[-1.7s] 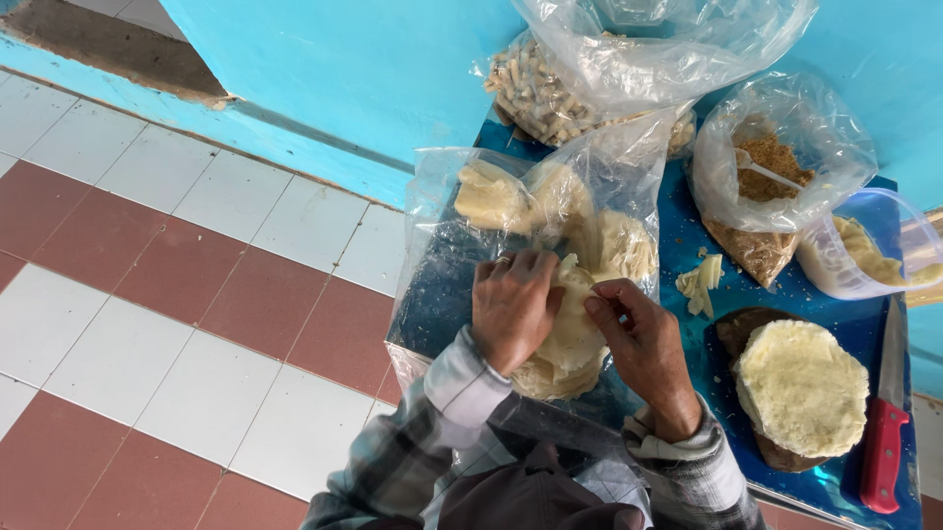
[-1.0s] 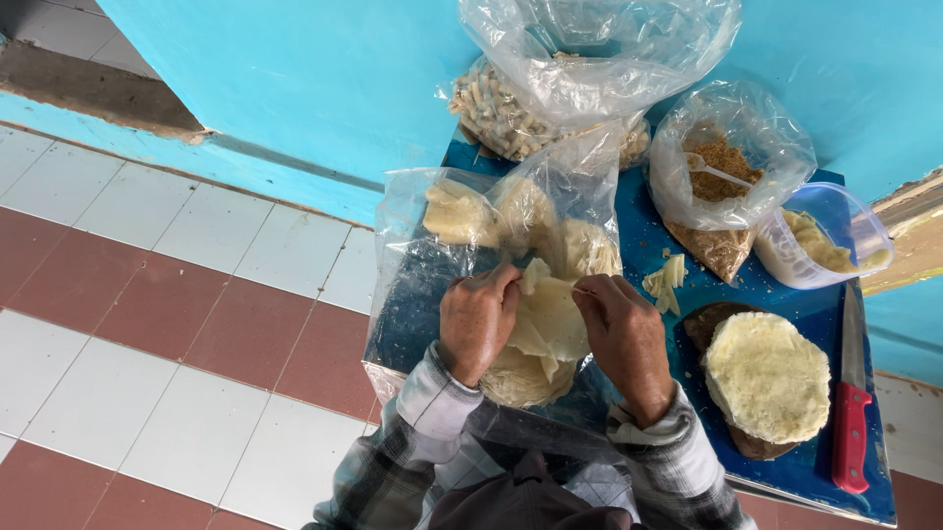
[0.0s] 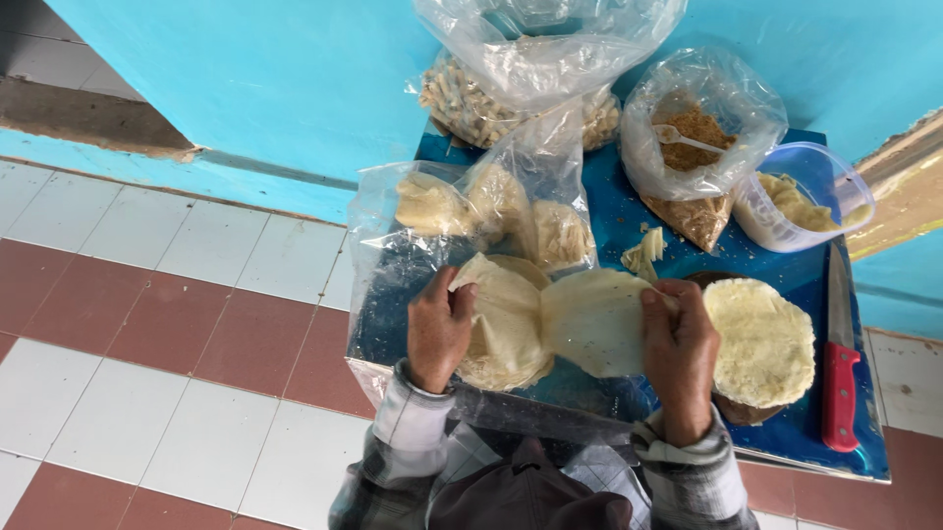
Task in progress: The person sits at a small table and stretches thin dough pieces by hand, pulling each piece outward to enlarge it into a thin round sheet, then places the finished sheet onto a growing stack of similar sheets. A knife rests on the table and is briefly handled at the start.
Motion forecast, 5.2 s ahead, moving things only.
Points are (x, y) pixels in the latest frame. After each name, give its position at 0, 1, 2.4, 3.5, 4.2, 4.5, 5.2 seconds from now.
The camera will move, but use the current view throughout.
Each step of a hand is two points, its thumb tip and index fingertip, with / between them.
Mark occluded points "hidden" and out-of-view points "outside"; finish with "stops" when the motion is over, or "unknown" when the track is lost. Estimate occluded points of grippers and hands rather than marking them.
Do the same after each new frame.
thin round dough sheet: (597, 321) (755, 344) (762, 323) stops
thin round dough sheet: (498, 306) (492, 313) (492, 313) (532, 277) (742, 352) (800, 376) (744, 389)
left hand: (472, 284)/(465, 273) (731, 318)/(718, 313) (607, 346)/(609, 325) (511, 258)/(511, 242) (665, 328)/(666, 317) (732, 363)/(727, 307) (682, 351)/(691, 345)
right hand: (648, 293)/(651, 289) (792, 321)/(792, 317) (777, 321)/(799, 310) (546, 246)/(538, 227) (801, 309)/(779, 319) (816, 356)/(792, 357) (827, 394)/(799, 387)

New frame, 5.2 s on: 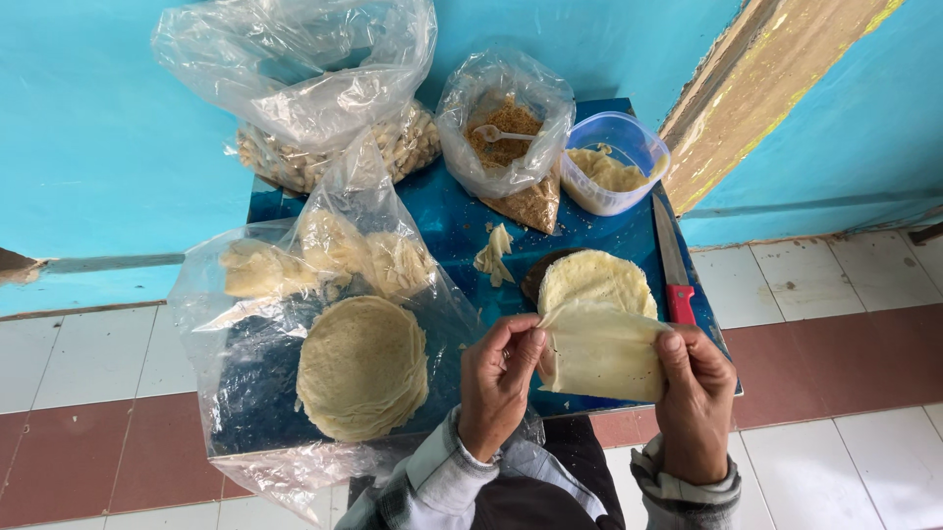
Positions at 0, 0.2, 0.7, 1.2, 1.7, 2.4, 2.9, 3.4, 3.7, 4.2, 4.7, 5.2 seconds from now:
thin round dough sheet: (604, 353) (601, 351) (620, 366) (613, 361) (595, 306) (594, 297) stops
left hand: (541, 337)/(549, 329) (538, 335)/(546, 330) (538, 336)/(544, 334) (564, 335)/(559, 334) (555, 297)/(549, 276) (554, 298)/(545, 281) (570, 314)/(560, 262) (558, 318)/(551, 276) (565, 316)/(555, 281) (570, 321)/(564, 314) (558, 350)/(564, 340) (560, 354)/(557, 343)
right hand: (673, 334)/(652, 334) (675, 353)/(656, 355) (695, 357)/(674, 359) (656, 326)/(652, 319) (619, 261)/(623, 257) (584, 330)/(588, 316) (583, 332)/(587, 317) (587, 334)/(585, 317) (579, 354)/(591, 316) (592, 325)/(590, 315) (587, 346)/(583, 324) (588, 341)/(583, 322)

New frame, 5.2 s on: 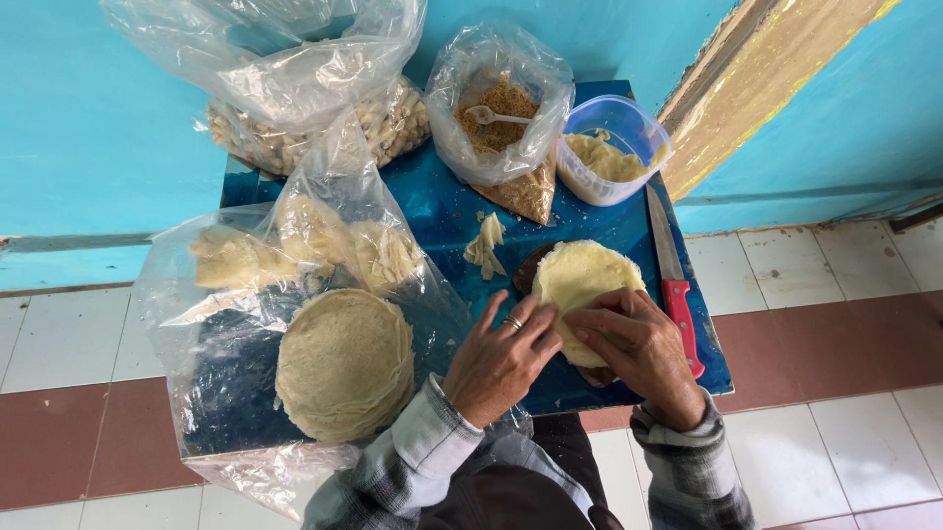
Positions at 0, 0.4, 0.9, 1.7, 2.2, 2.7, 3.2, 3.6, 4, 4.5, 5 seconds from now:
thin round dough sheet: (345, 362) (345, 362) (345, 362) (345, 362) (339, 344) (359, 335) (350, 349) (357, 345) (343, 352) (295, 373) (337, 396)
left hand: (551, 349)/(549, 338) (543, 350)/(549, 331) (554, 354)/(566, 336) (398, 385)/(387, 381) (428, 334)/(404, 329) (388, 335)/(375, 334) (301, 346)/(293, 340) (381, 344)/(354, 312) (313, 362)/(297, 346) (306, 396)/(288, 383) (315, 369)/(316, 354)
right hand: (581, 336)/(576, 317) (593, 351)/(591, 329) (590, 365)/(591, 338) (432, 357)/(423, 344) (462, 374)/(438, 357) (430, 367)/(409, 340) (426, 360)/(405, 334) (428, 357)/(408, 331) (409, 353)/(397, 328) (341, 386)/(296, 339) (393, 404)/(330, 375)

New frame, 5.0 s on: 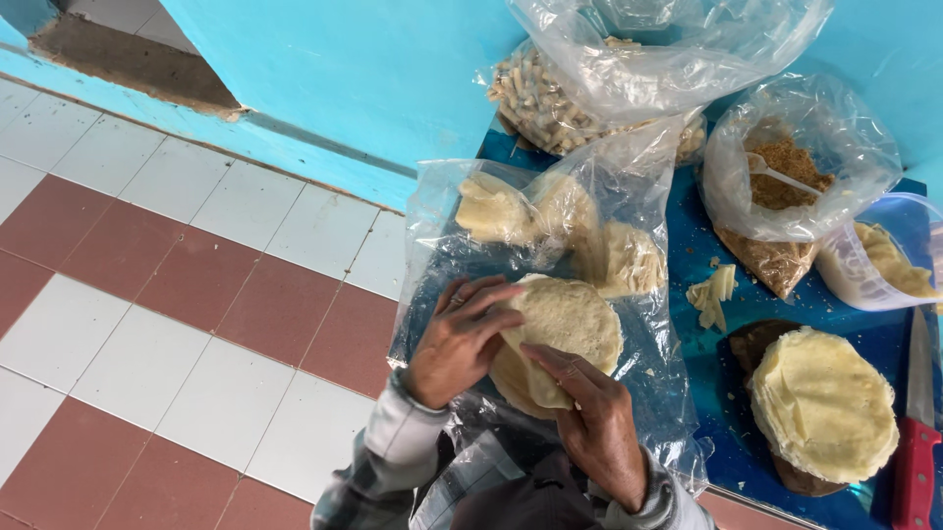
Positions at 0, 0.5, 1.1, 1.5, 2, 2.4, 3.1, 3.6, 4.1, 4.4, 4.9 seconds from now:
thin round dough sheet: (530, 368) (532, 423) (719, 461) outside (850, 380) (826, 395) (829, 405) stops
thin round dough sheet: (569, 321) (569, 321) (569, 321) (569, 321) (569, 321) (569, 321) (569, 321) (569, 321) (569, 321) (553, 337) (546, 333)
left hand: (504, 333)/(518, 321) (490, 430)/(499, 415) (694, 467)/(682, 412) outside/(811, 491) (770, 374)/(798, 381) (769, 434)/(768, 405) (729, 462)/(769, 419) (567, 406)/(562, 385) (560, 401)/(555, 392) (519, 386)/(515, 379) (513, 382)/(499, 360)
right hand: (569, 400)/(533, 347) (545, 429)/(532, 406) (741, 447)/(707, 460) outside (873, 438)/(860, 408) (840, 469)/(834, 433) (888, 489)/(866, 444) (611, 384)/(608, 365) (608, 373)/(608, 359) (570, 389)/(568, 372) (555, 386)/(560, 376)

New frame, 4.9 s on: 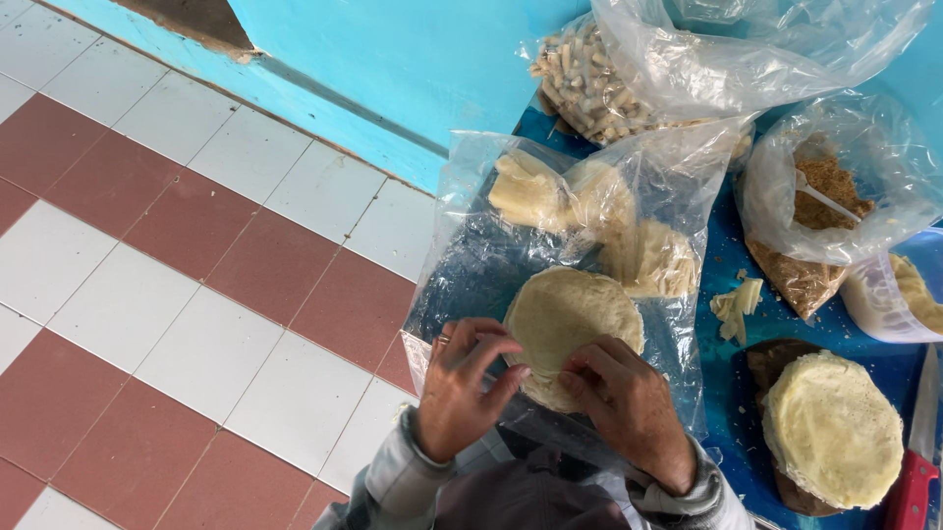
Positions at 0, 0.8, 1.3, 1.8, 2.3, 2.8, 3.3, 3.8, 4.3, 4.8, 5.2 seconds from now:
thin round dough sheet: (572, 327) (578, 330) (580, 332) (582, 338) (591, 332) (660, 313) (716, 375) (611, 350) (615, 356) (615, 360) (604, 364)
left hand: (526, 372)/(515, 348) (539, 374)/(494, 307) (541, 374)/(515, 311) (546, 375)/(526, 310) (536, 372)/(523, 312) (528, 366)/(513, 300) (586, 371)/(594, 311) (582, 361)/(589, 358) (582, 398)/(586, 374) (585, 409)/(588, 382) (592, 382)/(591, 377)
right hand: (567, 379)/(573, 371) (567, 385)/(570, 362) (570, 372)/(573, 365) (587, 349)/(592, 342) (607, 325)/(613, 317) (722, 301)/(718, 302) (760, 345)/(759, 331) (644, 342)/(665, 321) (600, 412)/(607, 394) (610, 404)/(608, 394) (613, 393)/(601, 385)

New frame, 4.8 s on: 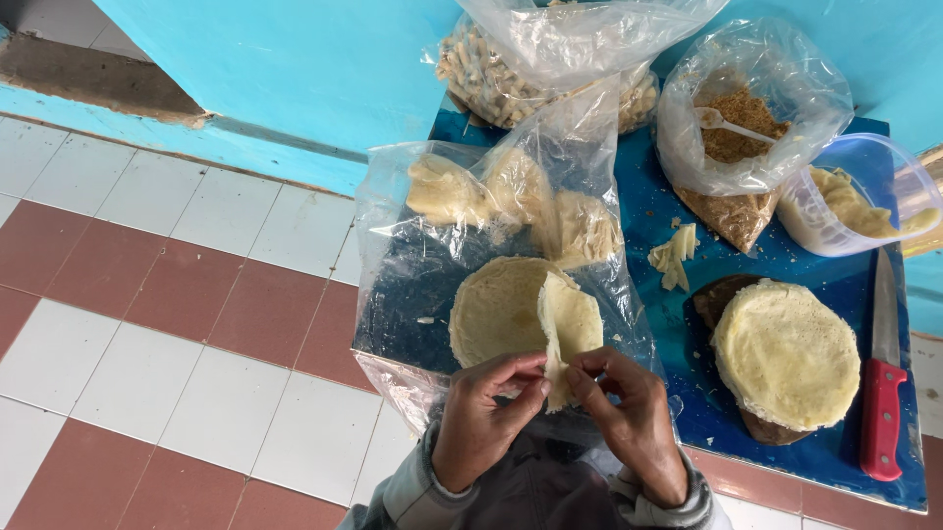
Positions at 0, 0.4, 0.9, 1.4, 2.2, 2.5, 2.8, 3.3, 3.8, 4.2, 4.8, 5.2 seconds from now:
thin round dough sheet: (567, 333) (558, 339) (598, 374) (610, 390) (857, 409) (905, 295) (776, 339) (766, 352) (768, 355) (771, 352) (778, 345) (779, 342)
thin round dough sheet: hidden hidden hidden (584, 384) (502, 345) (524, 355) (496, 357) (502, 355) (508, 356) (512, 355) (529, 367) (532, 368)
left hand: (543, 387)/(543, 360) (545, 359)/(546, 355) (559, 360)/(557, 359) (579, 364)/(589, 352) (510, 329)/(507, 329) (502, 329)/(502, 322) (492, 328)/(490, 324) (495, 332)/(494, 324) (500, 331)/(498, 328) (505, 334)/(502, 328) (524, 344)/(519, 341) (531, 351)/(526, 343)
right hand: (574, 377)/(573, 367) (573, 366)/(563, 360) (649, 361)/(653, 364) (618, 364)/(612, 359) (871, 381)/(872, 379) outside (730, 382)/(735, 360) (831, 345)/(836, 334) (837, 344)/(847, 336) (821, 352)/(848, 338) (737, 381)/(748, 372) (728, 380)/(738, 373)

